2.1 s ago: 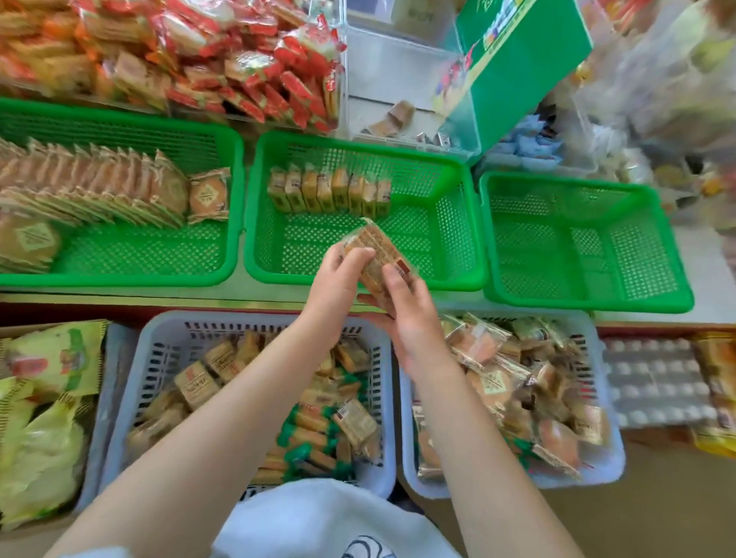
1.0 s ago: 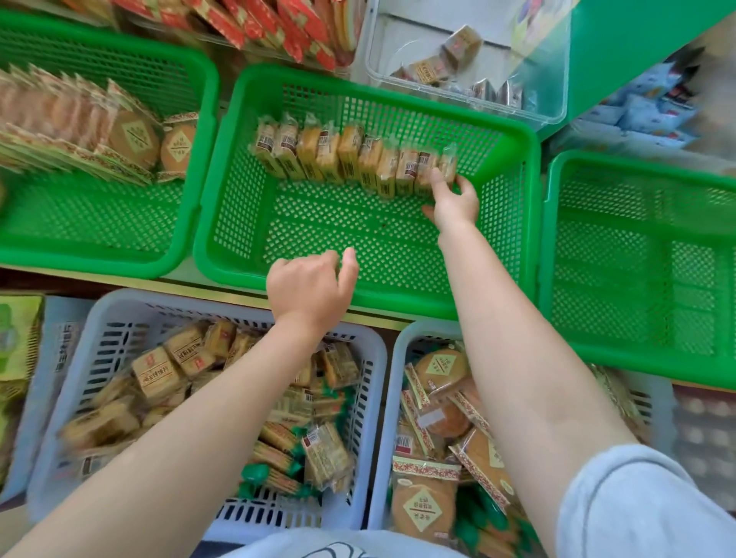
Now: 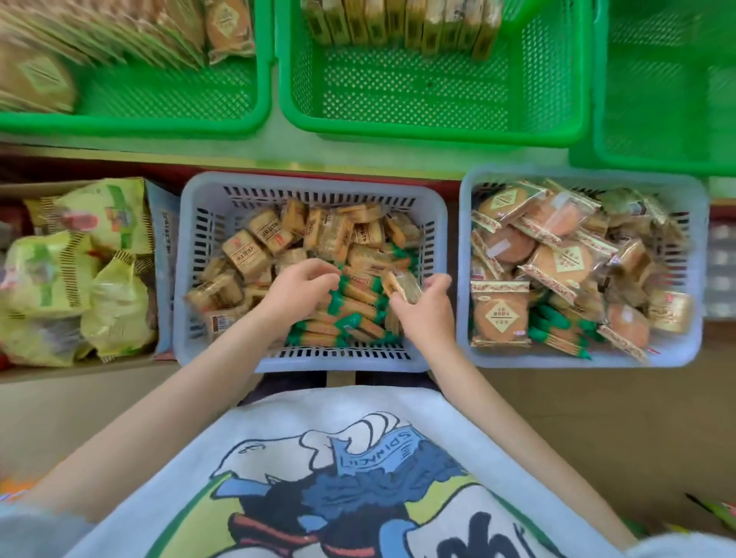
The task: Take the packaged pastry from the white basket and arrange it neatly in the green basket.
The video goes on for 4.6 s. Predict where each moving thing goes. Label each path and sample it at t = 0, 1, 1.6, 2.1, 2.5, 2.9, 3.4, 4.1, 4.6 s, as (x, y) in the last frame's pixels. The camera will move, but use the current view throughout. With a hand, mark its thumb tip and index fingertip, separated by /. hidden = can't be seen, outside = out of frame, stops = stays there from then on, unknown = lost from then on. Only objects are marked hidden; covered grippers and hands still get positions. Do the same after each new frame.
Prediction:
wrapped golden pastry: (401, 288) (374, 256) (456, 79) (569, 53) (539, 5) (525, 14) (524, 26) stops
wrapped golden pastry: (353, 271) (316, 280) (434, 112) (530, 67) (512, 14) (504, 14) (505, 23) stops
wrapped golden pastry: hidden hidden (413, 317) (413, 317) (413, 317) (413, 317) (413, 317) (409, 318) (324, 277)
left hand: (337, 270)/(342, 268) (306, 248)/(307, 257) (436, 31)/(443, 62) (458, 77)/(435, 93) (453, 90)/(427, 114) (451, 90)/(427, 117) (467, 93)/(444, 98) (349, 292)/(344, 279) (329, 263)/(331, 262)
right hand: (395, 292)/(423, 285) (376, 245)/(394, 246) (473, 50)/(470, 44) (544, 47)/(580, 52) (513, 6)/(553, 6) (491, 17)/(533, 24) (513, 103)/(516, 93) (414, 320)/(415, 304) (365, 269)/(357, 279)

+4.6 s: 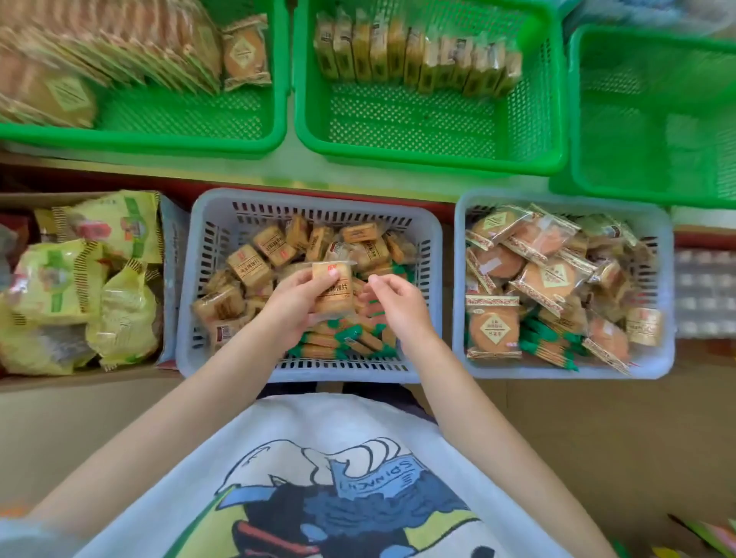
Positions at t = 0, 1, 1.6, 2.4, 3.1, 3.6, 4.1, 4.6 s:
wrapped golden pastry: (332, 288) (324, 182) (374, 90) (331, 64) stops
wrapped golden pastry: hidden (336, 215) (404, 93) (350, 66) (347, 75) stops
pair of wrapped pastries: (366, 243) (366, 243) (366, 243) (366, 243) (366, 243) (356, 246) (353, 245) (350, 235)
left hand: (338, 274)/(339, 274) (337, 169)/(339, 181) (314, 100)/(288, 66) (315, 102)/(291, 44) (325, 137)/(317, 116) (301, 254)/(306, 258) (294, 261)/(300, 266) (312, 229)/(304, 233)
right hand: (371, 280)/(364, 290) (339, 189)/(354, 190) (377, 78)/(402, 94) (310, 38)/(341, 90) (379, 142)/(379, 147) (362, 213)/(387, 239) (348, 235)/(362, 254) (349, 232)/(360, 220)

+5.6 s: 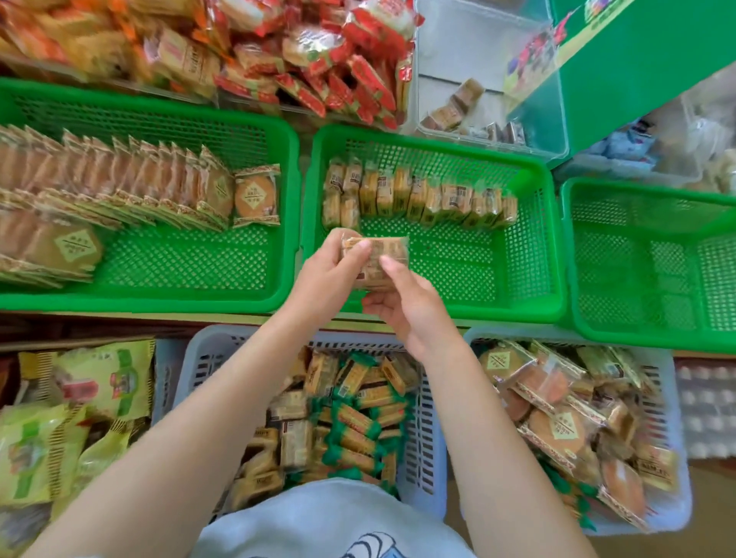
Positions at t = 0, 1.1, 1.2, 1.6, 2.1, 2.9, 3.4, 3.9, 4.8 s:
pair of wrapped pastries: (375, 260) (378, 209) (378, 209) (378, 221) stops
wrapped golden pastry: (399, 373) (399, 373) (399, 373) (399, 373) (406, 376) (282, 438) (224, 446) (323, 381) (419, 235)
wrapped golden pastry: (321, 374) (321, 374) (321, 374) (321, 374) (321, 374) (321, 374) (311, 377) (348, 394) (438, 230)
left hand: (363, 239)/(365, 250) (347, 263)/(328, 233) (347, 263)/(328, 233) (346, 270)/(334, 245) (348, 400)/(349, 403) (284, 443)/(282, 422) (222, 450)/(221, 428) (318, 393)/(316, 362) (345, 260)/(326, 218)
right hand: (380, 260)/(368, 266) (364, 200)/(395, 218) (363, 200)/(396, 216) (413, 282)/(403, 285) (409, 384)/(414, 374) (321, 407)/(324, 405) (304, 375)/(336, 375) (347, 360)/(342, 370) (417, 228)/(440, 234)

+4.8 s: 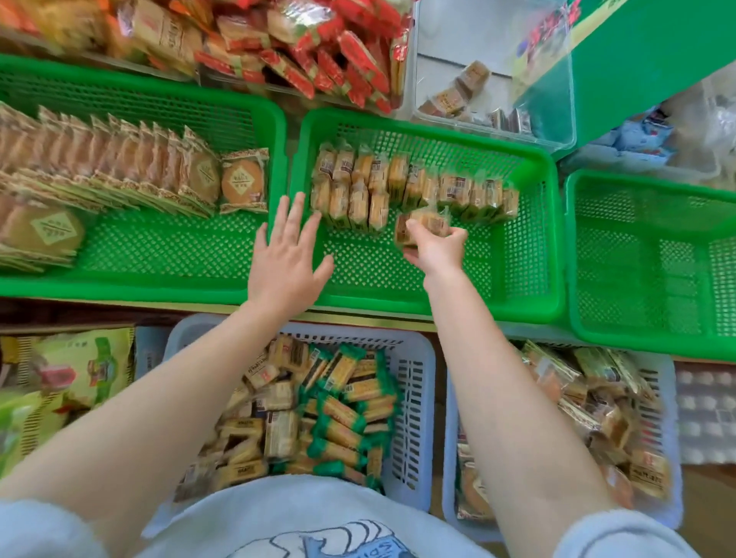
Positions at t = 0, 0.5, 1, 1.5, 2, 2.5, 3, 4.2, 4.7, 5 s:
wrapped golden pastry: (412, 228) (395, 206) (396, 207) (396, 215) stops
wrapped golden pastry: (432, 223) (413, 210) (414, 208) (412, 215) stops
wrapped golden pastry: (281, 434) (281, 434) (281, 434) (281, 434) (278, 435) (209, 485) (133, 541) (422, 382) (485, 268) (443, 228)
wrapped golden pastry: hidden hidden hidden hidden (205, 409) (205, 409) (205, 402) (423, 401) (511, 261) (466, 222)
left hand: (331, 252)/(313, 207) (333, 257)/(313, 209) (338, 266)/(315, 210) (235, 365)/(235, 341) (181, 473)/(163, 440) (167, 498)/(158, 453) outside/(104, 519) (417, 403)/(394, 356) (416, 292)/(391, 264) (417, 301)/(381, 298)
right hand: (409, 220)/(435, 227) (385, 204)/(418, 220) (387, 203)/(421, 212) (344, 367)/(341, 367) (278, 425)/(315, 401) (204, 480)/(186, 468) (197, 449)/(196, 421) (447, 384)/(457, 323) (489, 265)/(504, 269) (445, 221)/(475, 225)

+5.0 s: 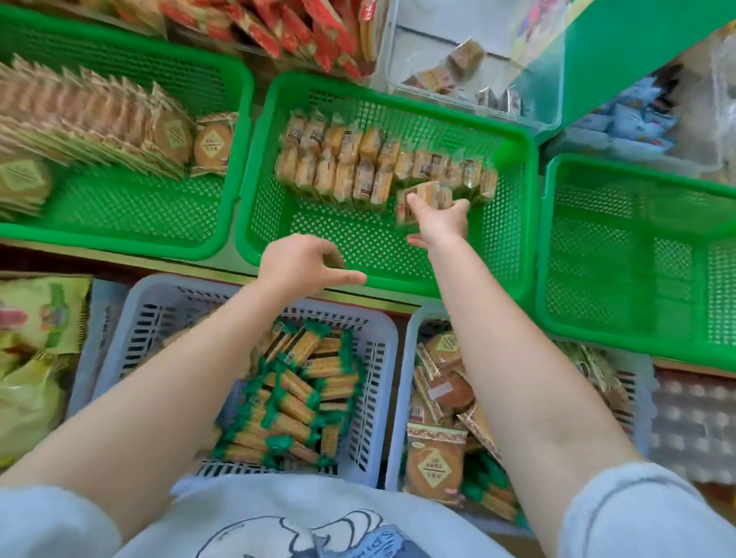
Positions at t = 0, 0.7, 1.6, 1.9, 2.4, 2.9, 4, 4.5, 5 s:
wrapped golden pastry: (412, 204) (400, 186) (399, 194) stops
wrapped golden pastry: (435, 198) (419, 187) (416, 196) stops
wrapped golden pastry: (188, 444) (188, 444) (188, 444) (186, 440) (146, 454) (72, 493) (364, 330) (470, 230) (432, 200)
wrapped golden pastry: hidden hidden (142, 429) (142, 429) (142, 429) (131, 428) (372, 361) (497, 232) (450, 204)
left hand: (368, 271)/(337, 268) (366, 271)/(336, 268) (132, 454)/(108, 419) (125, 464)/(109, 422) (127, 465)/(121, 419) (55, 487)/(55, 473) (389, 339)/(385, 278) (407, 277)/(382, 274) (406, 278)/(381, 277)
right hand: (410, 194)/(446, 202) (388, 184)/(413, 201) (221, 400)/(229, 398) (194, 447)/(211, 418) (142, 454)/(147, 437) (129, 436)/(146, 411) (391, 324)/(407, 300) (464, 226)/(493, 236) (422, 199)/(455, 216)

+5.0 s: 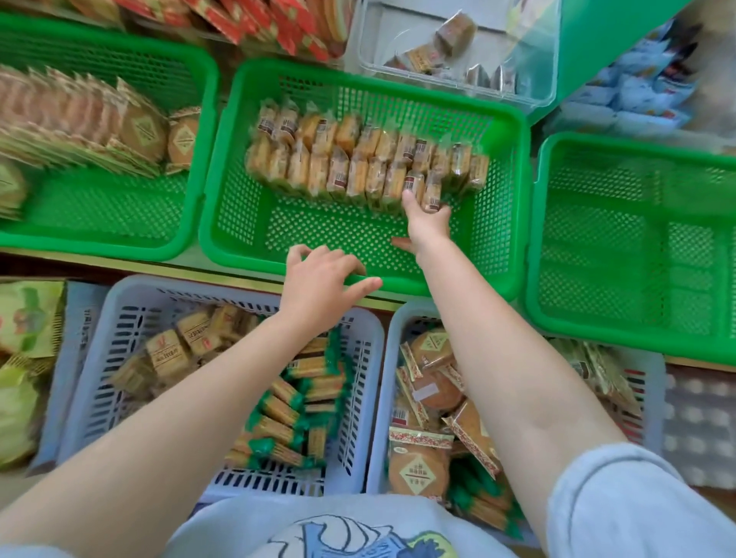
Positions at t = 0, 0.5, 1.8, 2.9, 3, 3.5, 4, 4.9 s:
wrapped golden pastry: (168, 353) (168, 353) (166, 350) (117, 404) (116, 403) (125, 374) (296, 302) (449, 198)
wrapped golden pastry: (229, 323) (229, 323) (229, 323) (226, 316) (231, 314) (172, 340) (315, 284) (471, 191)
left hand: (379, 275)/(358, 273) (381, 275)/(356, 274) (100, 423)/(83, 386) (104, 394)/(104, 389) (103, 393)/(106, 383) (101, 355)/(122, 350) (300, 288)/(310, 266) (391, 258)/(380, 255)
right hand: (403, 189)/(443, 206) (411, 186)/(441, 208) (153, 374)/(190, 346) (196, 322)/(243, 310) (208, 324)/(249, 310) (175, 340)/(190, 330) (300, 296)/(312, 283) (446, 197)/(480, 201)

